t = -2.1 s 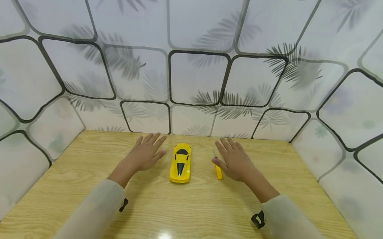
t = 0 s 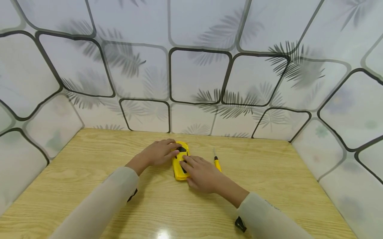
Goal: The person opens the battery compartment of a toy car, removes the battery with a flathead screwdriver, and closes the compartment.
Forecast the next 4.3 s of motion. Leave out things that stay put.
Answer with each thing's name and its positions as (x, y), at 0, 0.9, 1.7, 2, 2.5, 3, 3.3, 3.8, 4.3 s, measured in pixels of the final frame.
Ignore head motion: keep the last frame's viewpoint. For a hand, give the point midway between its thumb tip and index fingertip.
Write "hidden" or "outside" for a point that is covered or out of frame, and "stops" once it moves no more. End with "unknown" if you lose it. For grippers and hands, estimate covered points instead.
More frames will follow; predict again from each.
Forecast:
left hand: (180, 148) (182, 150) (178, 150) (178, 151) (179, 154) (178, 157) (177, 157) (177, 157) (173, 158)
right hand: (183, 170) (178, 173) (184, 169) (187, 169) (185, 169) (186, 167) (189, 163) stops

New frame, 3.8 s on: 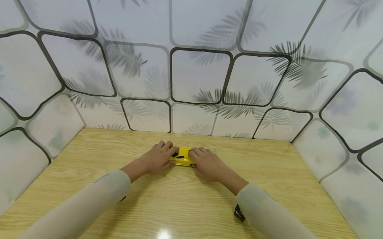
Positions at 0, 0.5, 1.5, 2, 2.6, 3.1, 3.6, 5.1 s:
yellow toy car: (183, 157) (182, 157) (180, 168) (178, 175) (178, 175) (178, 176) (177, 173) (177, 162)
left hand: (177, 157) (174, 157) (169, 170) (168, 177) (167, 178) (167, 177) (167, 173) (164, 156)
right hand: (192, 159) (191, 161) (190, 172) (190, 178) (191, 178) (191, 178) (191, 174) (194, 158)

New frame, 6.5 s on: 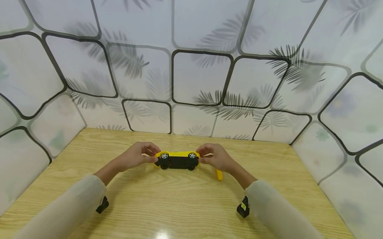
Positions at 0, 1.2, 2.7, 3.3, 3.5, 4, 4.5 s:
left hand: (159, 156) (159, 151) (159, 151) (166, 153) (171, 157) (175, 166) (174, 165)
right hand: (197, 157) (195, 154) (197, 156) (191, 155) (188, 157) (185, 160) (184, 164)

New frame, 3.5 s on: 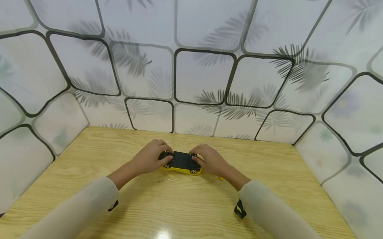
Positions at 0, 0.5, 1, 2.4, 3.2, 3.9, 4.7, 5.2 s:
yellow toy car: (180, 162) (181, 163) (181, 163) (181, 163) (182, 163) (182, 164) (183, 165) (185, 170)
black battery cover: (181, 160) (182, 161) (181, 161) (181, 161) (182, 161) (182, 162) (183, 163) (184, 168)
left hand: (173, 156) (177, 165) (176, 164) (175, 163) (176, 160) (175, 160) (176, 162) (178, 167)
right hand: (190, 156) (187, 159) (186, 163) (185, 170) (180, 175) (181, 173) (184, 173) (186, 180)

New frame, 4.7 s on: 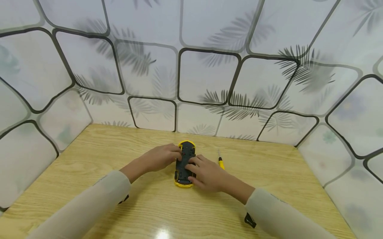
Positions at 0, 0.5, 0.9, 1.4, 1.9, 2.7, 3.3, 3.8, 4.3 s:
yellow toy car: (186, 164) (187, 169) (187, 173) stops
black battery cover: (185, 163) (186, 167) stops
left hand: (178, 162) (181, 166) (179, 170) (180, 167) (178, 162) (180, 166) stops
right hand: (186, 172) (188, 179) (188, 183) (188, 183) (188, 183) (188, 183) (189, 167) (191, 161) (191, 161)

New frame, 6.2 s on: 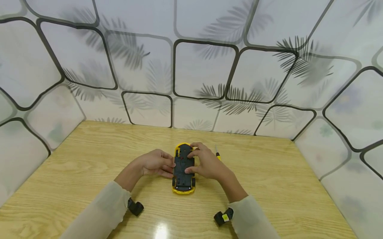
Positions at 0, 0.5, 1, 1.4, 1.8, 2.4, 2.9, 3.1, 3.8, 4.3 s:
black battery cover: (184, 166) (184, 166) (184, 166) (184, 166) (184, 166) (183, 165) (183, 164) (183, 165) (184, 164) (188, 158)
right hand: (186, 164) (186, 164) (187, 164) (187, 164) (186, 164) (186, 164) (186, 164) (187, 162) (187, 157) (193, 150)

